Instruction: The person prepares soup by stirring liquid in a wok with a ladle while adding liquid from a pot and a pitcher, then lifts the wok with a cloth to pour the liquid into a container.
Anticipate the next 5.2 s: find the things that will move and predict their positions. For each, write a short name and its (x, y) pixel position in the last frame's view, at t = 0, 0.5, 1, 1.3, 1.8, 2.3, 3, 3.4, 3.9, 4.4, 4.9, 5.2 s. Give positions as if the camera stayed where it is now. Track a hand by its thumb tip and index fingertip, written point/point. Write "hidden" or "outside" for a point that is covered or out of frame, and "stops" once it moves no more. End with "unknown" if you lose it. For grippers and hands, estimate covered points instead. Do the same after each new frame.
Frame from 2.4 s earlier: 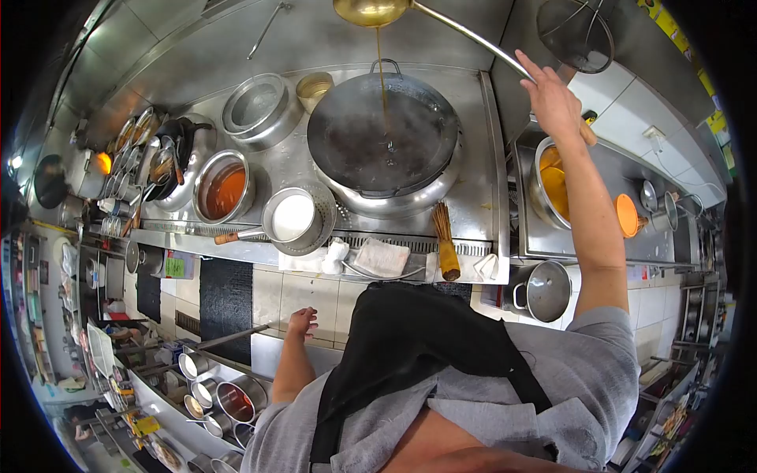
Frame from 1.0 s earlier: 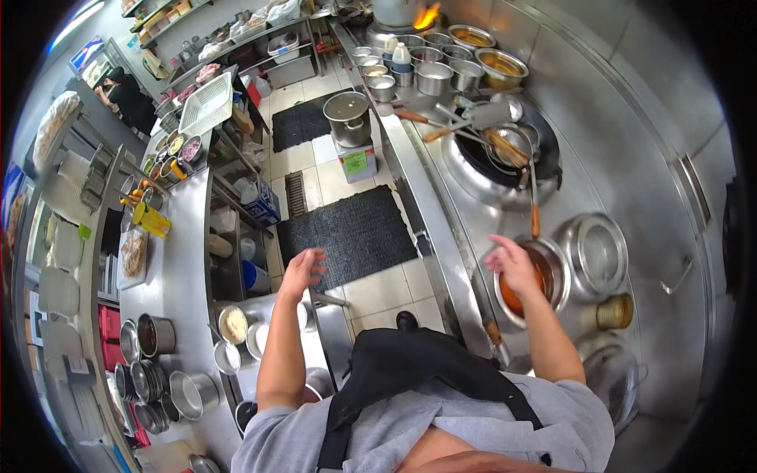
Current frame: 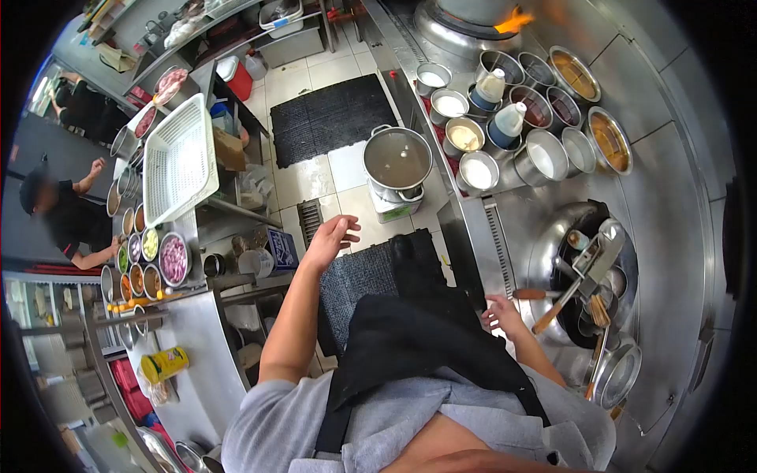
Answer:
left hand: (345, 217)/(356, 221) (377, 81)/(381, 87) (397, 78)/(400, 82) (396, 84)/(397, 86) (396, 84)/(402, 90) (396, 84)/(402, 89) (397, 87)/(402, 89) (392, 87)/(396, 90) (403, 103)/(409, 106) outside outside outside
right hand: (491, 306)/(486, 297) (483, 281)/(480, 272) (409, 303)/(409, 300) (393, 298)/(400, 295) (386, 282)/(392, 285) (380, 275)/(385, 278) (375, 276)/(381, 278) (376, 276)/(381, 278) (367, 335)/(371, 331) (393, 410)/(406, 412) (406, 448)/(414, 448) outside

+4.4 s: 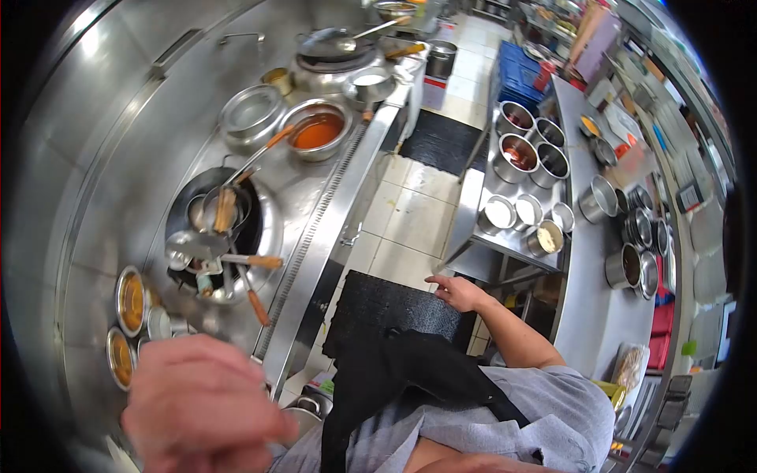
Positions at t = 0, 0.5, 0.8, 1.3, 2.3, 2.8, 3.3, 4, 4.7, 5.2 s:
long steel ladle with wooden handle: (369, 31) (369, 31) (369, 31) (369, 31) (368, 29) (374, 34) (366, 5) (367, 34) (362, 27) (360, 29)
small steel pot of white starch slurry: (370, 83) (370, 83) (370, 83) (370, 83) (370, 83) (368, 83) (369, 80) (354, 28) (339, 18) (333, 19)
left hand: (282, 444)/(271, 417) (314, 71)/(319, 71) (369, 85)/(370, 84) (361, 84)/(359, 89) (368, 83)/(369, 86) (378, 84)/(376, 88) (376, 84)/(379, 83) (358, 28)/(362, 27) (337, 13)/(339, 14) (331, 10)/(330, 14)
right hand: (437, 295)/(430, 280) (457, 227)/(452, 217) (471, 183)/(470, 178) (486, 87)/(483, 85) (396, 15)/(385, 11) (395, 18)/(385, 23) (396, 0)/outside (392, 20)/(382, 22) (378, 9)/(374, 11) (376, 12)/(374, 14)

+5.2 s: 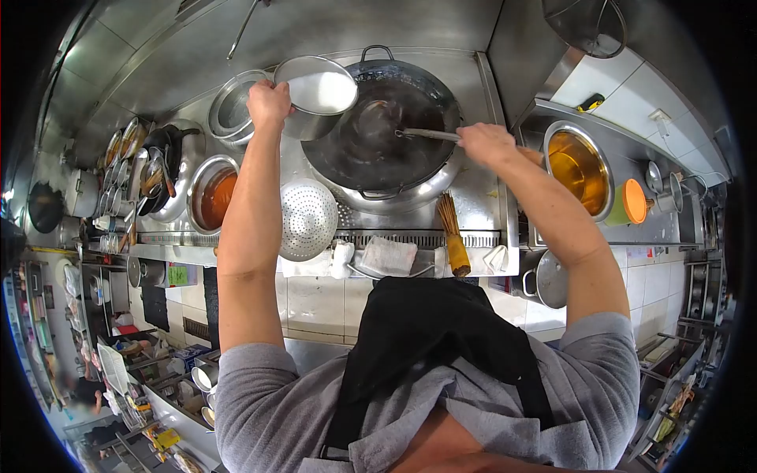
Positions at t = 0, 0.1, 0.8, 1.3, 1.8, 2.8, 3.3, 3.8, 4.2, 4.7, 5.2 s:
small steel pot of white starch slurry: (315, 95) (316, 92) (322, 87) (327, 86) (322, 85) stops
left hand: (284, 86)/(280, 93) (286, 82)/(282, 90) (291, 76)/(287, 82) (294, 73)/(292, 78) (292, 72)/(289, 77) stops
right hand: (463, 142)/(466, 141) (450, 154)/(454, 152) (470, 137)/(476, 140) (463, 144)/(465, 144) (455, 150)/(457, 153) (466, 143)/(471, 142) (458, 149)/(460, 146) (453, 155)/(453, 156) (456, 151)/(457, 153) (456, 151)/(458, 151) (464, 145)/(466, 145)

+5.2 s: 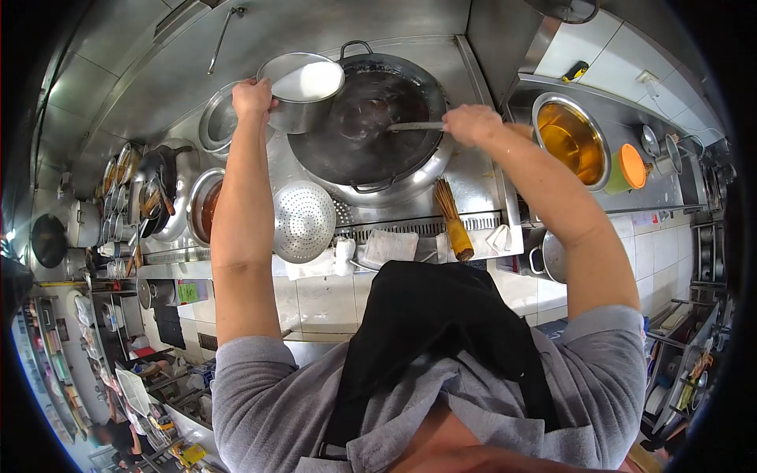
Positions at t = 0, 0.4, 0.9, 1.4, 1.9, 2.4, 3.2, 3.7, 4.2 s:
long steel ladle with wooden handle: (416, 125) (418, 124) (418, 116) (406, 124) (401, 130) (415, 126) (394, 140) (401, 129) (415, 114)
small steel pot of white starch slurry: (300, 89) (302, 89) (299, 88) (300, 89) (301, 90) (294, 96) (278, 216) (293, 221) (290, 223)
left hand: (268, 81)/(266, 84) (268, 82)/(267, 86) (267, 80)/(265, 85) (267, 82)/(265, 85) (268, 84)/(267, 87) (262, 96)/(261, 99) (259, 237)/(257, 241) (280, 244)/(278, 247) (265, 273)/(274, 272)
right hand: (449, 126)/(452, 127) (452, 126)/(457, 126) (452, 118)/(452, 118) (433, 131)/(440, 129) (442, 136)/(440, 136) (450, 126)/(453, 126) (431, 143)/(433, 138) (436, 126)/(439, 120) (447, 112)/(447, 108)

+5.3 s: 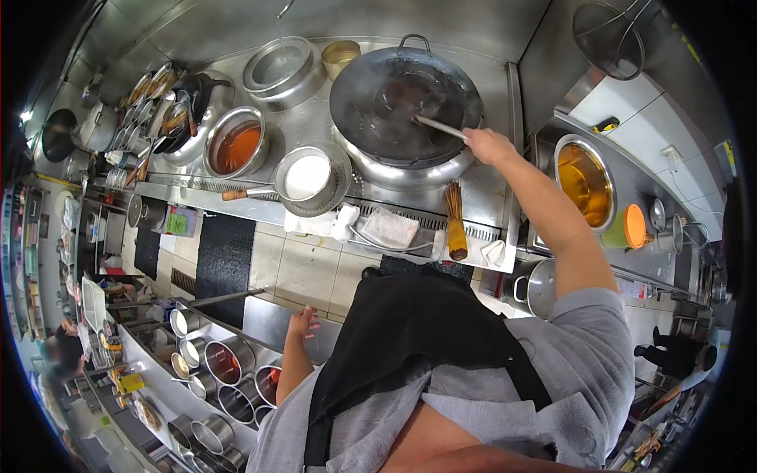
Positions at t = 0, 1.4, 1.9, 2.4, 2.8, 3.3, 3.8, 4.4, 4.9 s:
long steel ladle with wooden handle: (440, 127) (449, 119) (455, 109) (454, 104) (454, 106) (444, 106) (435, 112) (438, 124) (450, 120)
left hand: (310, 305)/(316, 313) (308, 285)/(315, 294) (312, 290)/(318, 298) (308, 280)/(314, 289) (308, 279)/(314, 288) (309, 277)/(314, 287) (307, 283)/(312, 293) (301, 285)/(306, 294) (307, 290)/(314, 299)
right hand: (473, 141)/(469, 134) (479, 123)/(479, 126) (486, 110)/(484, 111) (483, 107)/(484, 108) (482, 110)/(485, 110) (471, 111)/(472, 111) (459, 122)/(465, 121) (468, 136)/(469, 132) (481, 130)/(479, 125)

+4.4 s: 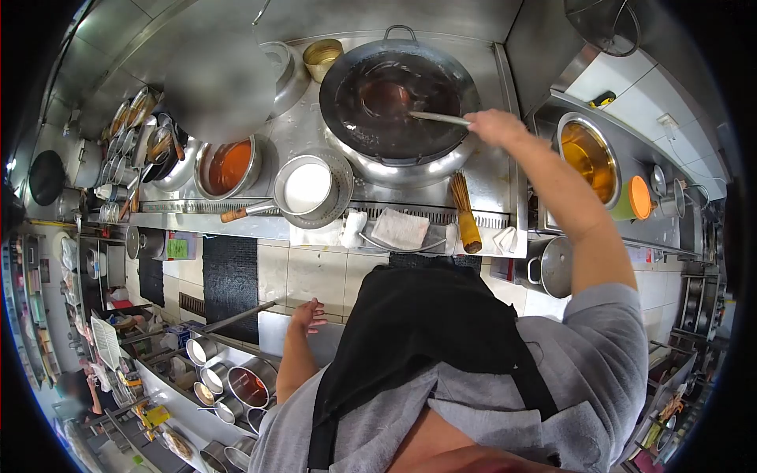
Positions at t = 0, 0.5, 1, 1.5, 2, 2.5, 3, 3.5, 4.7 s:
long steel ladle with wooden handle: (439, 117) (452, 112) (459, 105) (462, 103) (462, 99) (456, 96) (453, 98) (451, 103) (457, 105)
right hand: (472, 127)/(472, 123) (486, 120)/(482, 115) (494, 104)/(491, 104) (491, 104)/(494, 105) (484, 100)/(487, 100) (480, 98)/(483, 98) (481, 106)/(482, 105) (469, 111)/(469, 109) (486, 108)/(486, 104)

